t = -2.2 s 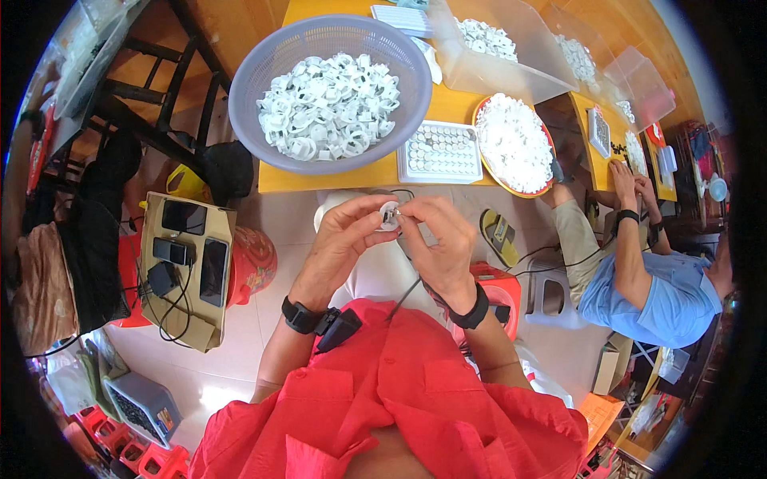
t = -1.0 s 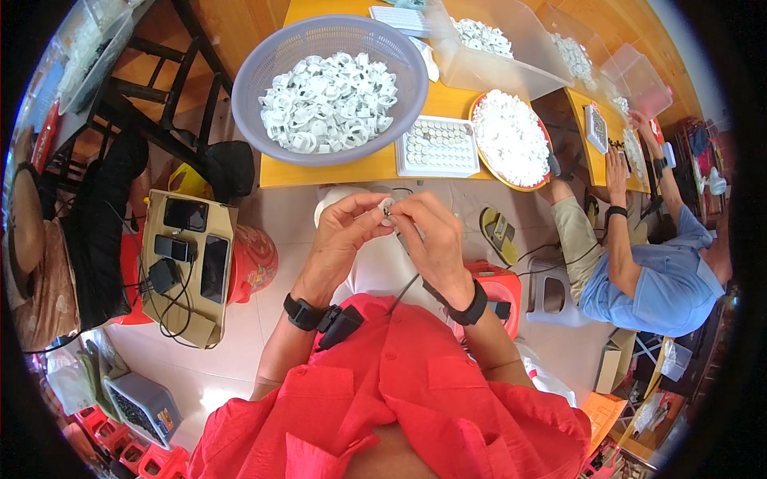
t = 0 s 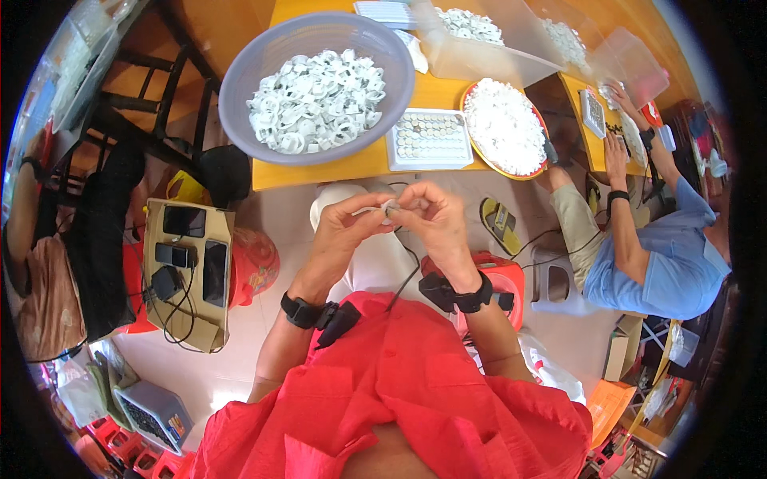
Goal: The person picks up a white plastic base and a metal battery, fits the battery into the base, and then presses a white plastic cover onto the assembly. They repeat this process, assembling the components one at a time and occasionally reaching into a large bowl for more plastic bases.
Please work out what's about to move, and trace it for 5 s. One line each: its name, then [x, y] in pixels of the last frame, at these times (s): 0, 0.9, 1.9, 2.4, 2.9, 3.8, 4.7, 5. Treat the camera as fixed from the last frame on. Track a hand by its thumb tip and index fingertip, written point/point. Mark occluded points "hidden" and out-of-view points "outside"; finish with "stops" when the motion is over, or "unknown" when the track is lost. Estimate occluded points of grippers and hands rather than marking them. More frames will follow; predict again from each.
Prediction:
white plastic cover: hidden hidden hidden [509, 150] [472, 147] [387, 216] [394, 213] [396, 212]
left hand: [382, 212]/[392, 198] [385, 217]/[394, 205] [361, 210]/[373, 199] [363, 209]/[374, 198] [365, 209]/[378, 197] [373, 212]/[385, 196] [385, 213]/[393, 202] [389, 212]/[396, 201]
right hand: [391, 212]/[398, 202] [391, 217]/[402, 196] [507, 144]/[511, 136] [515, 141]/[514, 129] [480, 149]/[475, 134] [396, 217]/[390, 207] [397, 213]/[397, 209] [398, 216]/[404, 200]

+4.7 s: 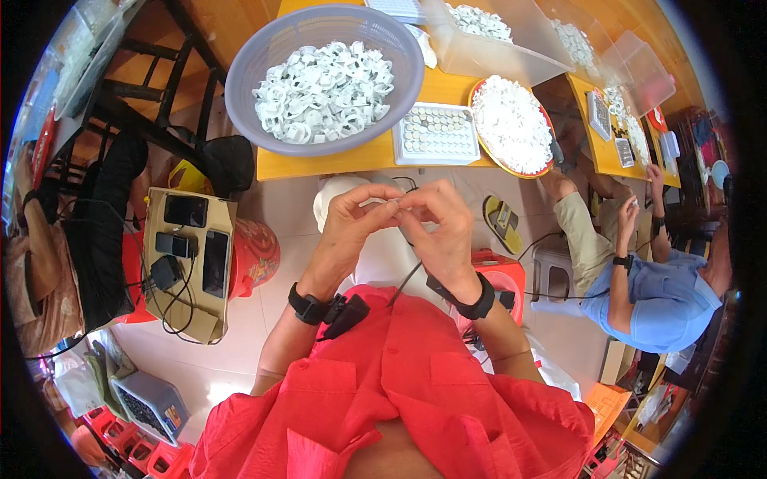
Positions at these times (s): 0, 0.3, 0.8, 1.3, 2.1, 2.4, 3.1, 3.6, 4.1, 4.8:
white plastic base: [394, 206] [403, 207] [400, 208] [396, 200] [399, 197] [406, 189] [378, 189] [374, 187] hidden hidden
white plastic cover: [402, 206] [404, 205] [402, 206] [396, 200] [400, 196] [406, 188] [378, 188] [374, 186] hidden hidden
left hand: [393, 206]/[401, 195] [397, 204]/[404, 194] [396, 201]/[401, 195] [390, 201]/[395, 189] [388, 206]/[397, 184] [392, 203]/[401, 179] [368, 197]/[374, 180] [369, 196]/[372, 174] [320, 182]/[329, 165] unknown
right hand: [405, 207]/[405, 202] [405, 210]/[412, 194] [400, 203]/[406, 200] [406, 198]/[408, 191] [409, 205]/[406, 188] [411, 201]/[412, 184] [387, 195]/[387, 183] [382, 191]/[385, 180] [497, 28]/[501, 18] [346, 159]/[343, 144]

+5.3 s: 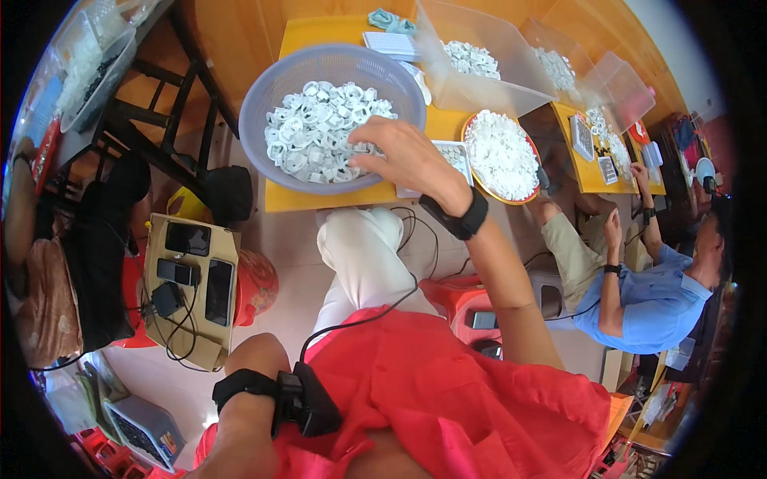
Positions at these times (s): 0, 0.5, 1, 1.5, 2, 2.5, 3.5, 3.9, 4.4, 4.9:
white plastic base: hidden [326, 141] [345, 137] [397, 153] [407, 200] [409, 226] [393, 226] [394, 227] [391, 224] [402, 222]
right hand: [355, 164]/[356, 148] [334, 154]/[322, 138] [348, 153]/[347, 126] [394, 172]/[398, 137] [406, 215]/[409, 176] [401, 238]/[416, 212] [463, 196]/[465, 188] [426, 162]/[427, 155] [427, 162]/[425, 158] [421, 225]/[422, 217]

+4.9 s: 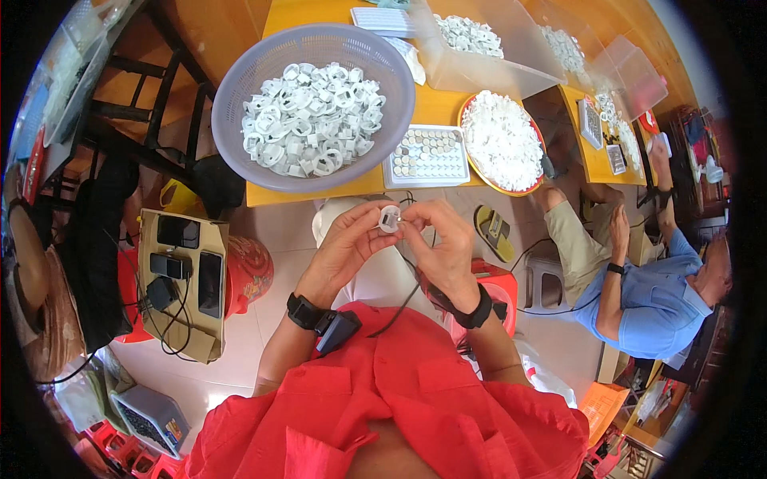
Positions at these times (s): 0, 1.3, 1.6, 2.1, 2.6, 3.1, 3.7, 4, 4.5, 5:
white plastic base: [389, 218] [390, 224] [388, 223] [385, 220] [389, 224] [387, 228] [395, 228] [394, 229] [400, 227] [401, 232]
metal button battery: hidden hidden hidden [402, 206] [391, 225] hidden hidden hidden hidden hidden
right hand: [409, 223]/[409, 215] [441, 167]/[440, 161] [429, 160]/[428, 153] [415, 211]/[412, 203] [404, 229]/[400, 220] [401, 234]/[394, 226] [409, 231]/[405, 219] [410, 239]/[400, 227] [408, 230]/[409, 225] [407, 232]/[412, 223]

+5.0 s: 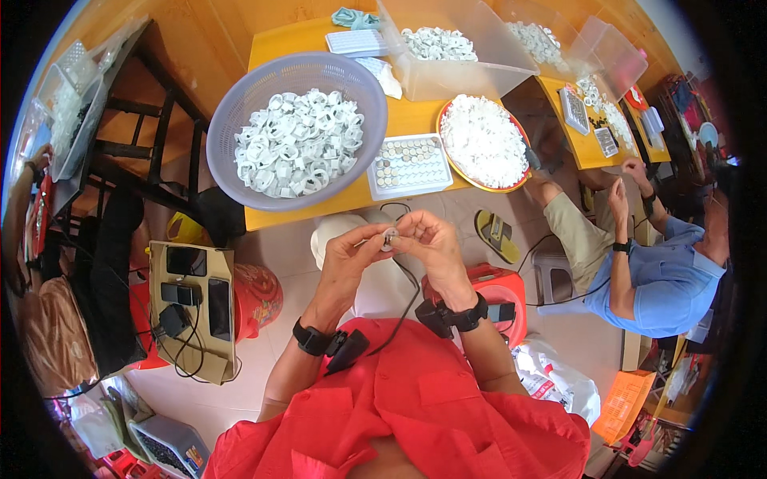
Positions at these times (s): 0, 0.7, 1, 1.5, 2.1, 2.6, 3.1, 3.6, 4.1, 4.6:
white plastic base: [388, 239] [390, 241] [382, 237] [383, 235] [387, 237] [355, 232] [356, 233] [358, 233] [363, 234] [368, 234]
white plastic cover: hidden hidden hidden hidden hidden hidden hidden [488, 166] [462, 171] [413, 209]
left hand: [381, 237]/[391, 228] [382, 240]/[391, 230] [370, 233]/[384, 226] [371, 232]/[381, 223] [375, 234]/[387, 224] [340, 231]/[351, 220] unknown
right hand: [394, 239]/[398, 230] [390, 241]/[390, 234] [389, 236]/[387, 231] [384, 231]/[383, 229] [389, 234]/[394, 223] [431, 213]/[429, 208] [487, 168]/[489, 159] [485, 161]/[490, 158] [468, 168]/[463, 159] [417, 206]/[412, 194]

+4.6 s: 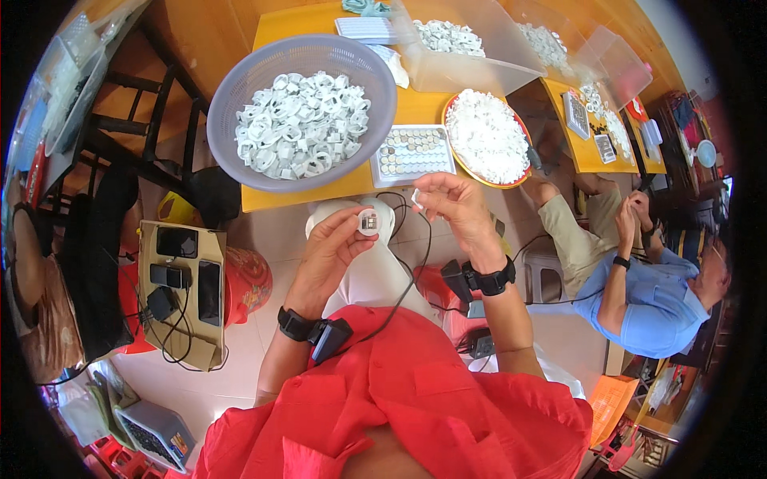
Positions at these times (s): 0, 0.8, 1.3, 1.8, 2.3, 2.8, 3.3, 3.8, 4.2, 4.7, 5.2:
white plastic base: [369, 222] [371, 225] [380, 232] [383, 239] [385, 244] [385, 233] [395, 231] [395, 234] [398, 238] [396, 228] [395, 228]
white plastic cover: [417, 199] [420, 219] [391, 231] [385, 240] [385, 246] [390, 237] [396, 229] [396, 233] [399, 237] [396, 227] [395, 227]
left hand: [351, 217]/[365, 208] [356, 222]/[370, 214] [367, 227]/[379, 217] [373, 230]/[385, 222] [380, 233]/[391, 227] [382, 229]/[391, 221] [392, 233]/[396, 221] [390, 235]/[396, 224] [394, 238]/[399, 229] [388, 231]/[392, 214] [385, 239]/[390, 217]
right hand: [421, 196]/[416, 184] [429, 216]/[425, 208] [396, 234]/[393, 222] [393, 240]/[387, 229] [397, 242]/[394, 234] [396, 239]/[392, 230] [401, 235]/[406, 230] [399, 236]/[405, 232] [400, 239]/[407, 235] [404, 231]/[405, 220] [406, 228]/[405, 220]

